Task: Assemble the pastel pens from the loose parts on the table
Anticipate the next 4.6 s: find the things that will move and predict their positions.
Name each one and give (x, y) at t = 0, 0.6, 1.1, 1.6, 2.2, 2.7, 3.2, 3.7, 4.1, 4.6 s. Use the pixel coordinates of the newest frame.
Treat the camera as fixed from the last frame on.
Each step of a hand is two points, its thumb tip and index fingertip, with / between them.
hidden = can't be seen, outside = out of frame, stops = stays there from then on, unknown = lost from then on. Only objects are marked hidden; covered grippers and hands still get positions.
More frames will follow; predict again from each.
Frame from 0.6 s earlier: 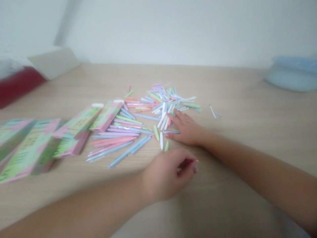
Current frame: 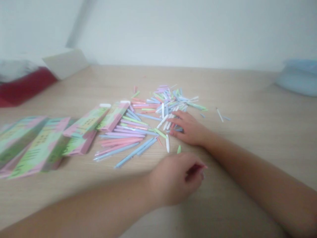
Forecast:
thin pink pen insert: (203, 167) (203, 167) (203, 167) (199, 160) (190, 148) (191, 151) stops
left hand: (201, 173)/(202, 172) (200, 172)/(203, 172) (200, 173)/(202, 172) (198, 164)/(200, 164) (192, 151)/(192, 151) (190, 154)/(194, 152) stops
right hand: (171, 133)/(168, 120) (170, 134)/(166, 122) (170, 133)/(164, 124) (176, 125)/(169, 118) (198, 160)/(195, 152) (199, 155)/(198, 155) stops

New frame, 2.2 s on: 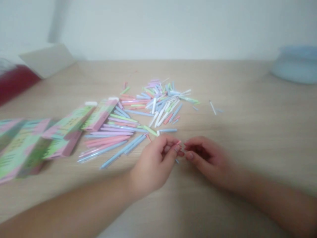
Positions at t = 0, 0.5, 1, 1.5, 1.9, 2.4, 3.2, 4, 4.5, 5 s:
thin pink pen insert: (178, 143) (180, 147) (181, 147) (181, 147) (181, 146) (181, 146) (183, 152) (182, 147) stops
left hand: (180, 146)/(180, 146) (179, 150)/(183, 148) (178, 149)/(181, 147) (177, 149)/(181, 148) (177, 148)/(181, 147) (178, 148)/(181, 148) (186, 156)/(185, 152) (178, 145)/(182, 146) (180, 147)/(180, 144) (179, 144)/(180, 145)
right hand: (187, 156)/(184, 148) (188, 151)/(186, 150) (189, 148)/(188, 148) (189, 148)/(188, 148) (189, 149)/(189, 149) (190, 149)/(189, 149) (186, 152)/(186, 152) (187, 148)/(187, 149) stops

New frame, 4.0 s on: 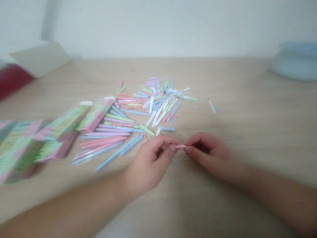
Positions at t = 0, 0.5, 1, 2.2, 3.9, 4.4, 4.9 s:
left hand: (175, 146)/(180, 146) (177, 147)/(178, 144) (176, 144)/(178, 145) (181, 156)/(184, 144) unknown
right hand: (185, 148)/(184, 149) (184, 150)/(184, 148) (185, 150)/(184, 149) (183, 164)/(184, 163) (140, 99)/(143, 101) (148, 104)/(148, 106) (150, 105)/(150, 105)

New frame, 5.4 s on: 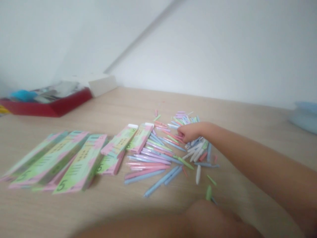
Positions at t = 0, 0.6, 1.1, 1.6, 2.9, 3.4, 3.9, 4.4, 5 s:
thin pink pen insert: hidden hidden hidden hidden hidden hidden outside (224, 177) (203, 160)
pink pen barrel: hidden (179, 130) (178, 128) (184, 128) (215, 162) (216, 163) (227, 177) (218, 160) (209, 152)
right hand: (184, 142)/(184, 139) (186, 138)/(185, 136) (180, 131)/(183, 134) (183, 131)/(185, 134) (212, 165)/(207, 171) (218, 161)/(211, 175) (234, 178)/(223, 186) (218, 152)/(208, 158) (214, 153)/(215, 155)

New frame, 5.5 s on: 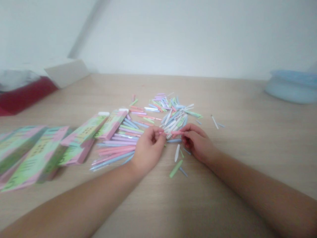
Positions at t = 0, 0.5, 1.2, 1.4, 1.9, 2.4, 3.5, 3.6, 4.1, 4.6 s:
pink pen barrel: (178, 133) (176, 136) (175, 131) (171, 139) (170, 141) (177, 145) (169, 145) (169, 143) (168, 143) (173, 139)
left hand: (166, 133)/(164, 133) (168, 134)/(166, 134) (170, 138)/(169, 124) (169, 138)/(172, 128) (169, 137)/(169, 127) (176, 151)/(180, 139) (169, 134)/(167, 130) (169, 133)/(166, 130) (170, 132)/(167, 136) (173, 145)/(175, 134)
right hand: (181, 133)/(182, 133) (180, 135)/(180, 136) (179, 133)/(177, 134) (172, 142)/(169, 142) (171, 145)/(168, 143) (173, 142)/(170, 139) (179, 142)/(171, 138) (179, 147)/(170, 142) (176, 161)/(168, 143) (172, 155)/(168, 139)

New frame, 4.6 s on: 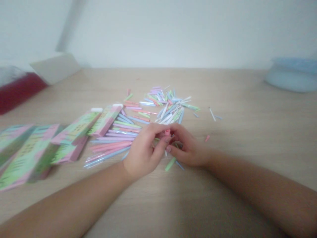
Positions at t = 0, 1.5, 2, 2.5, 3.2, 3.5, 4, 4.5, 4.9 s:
thin pink pen insert: hidden (159, 139) (164, 137) (169, 135) (168, 136) (168, 135) (168, 135) hidden hidden
pink pen barrel: (167, 133) (175, 128) (177, 127) (180, 131) (176, 128) (178, 127) (181, 128) (182, 123) (181, 124)
left hand: (168, 138)/(169, 127) (161, 134)/(167, 134) (165, 137)/(168, 134) (166, 140)/(169, 134) (168, 140)/(171, 135) (166, 141)/(169, 133) (168, 140)/(168, 136) (169, 141)/(169, 137) (169, 142)/(170, 138)
right hand: (167, 149)/(162, 133) (180, 123)/(179, 125) (181, 122)/(182, 125) (178, 126)/(181, 131) (176, 127)/(173, 121) (179, 120)/(180, 117) (177, 121)/(176, 121) (179, 119)/(182, 122) (179, 118)/(180, 122)

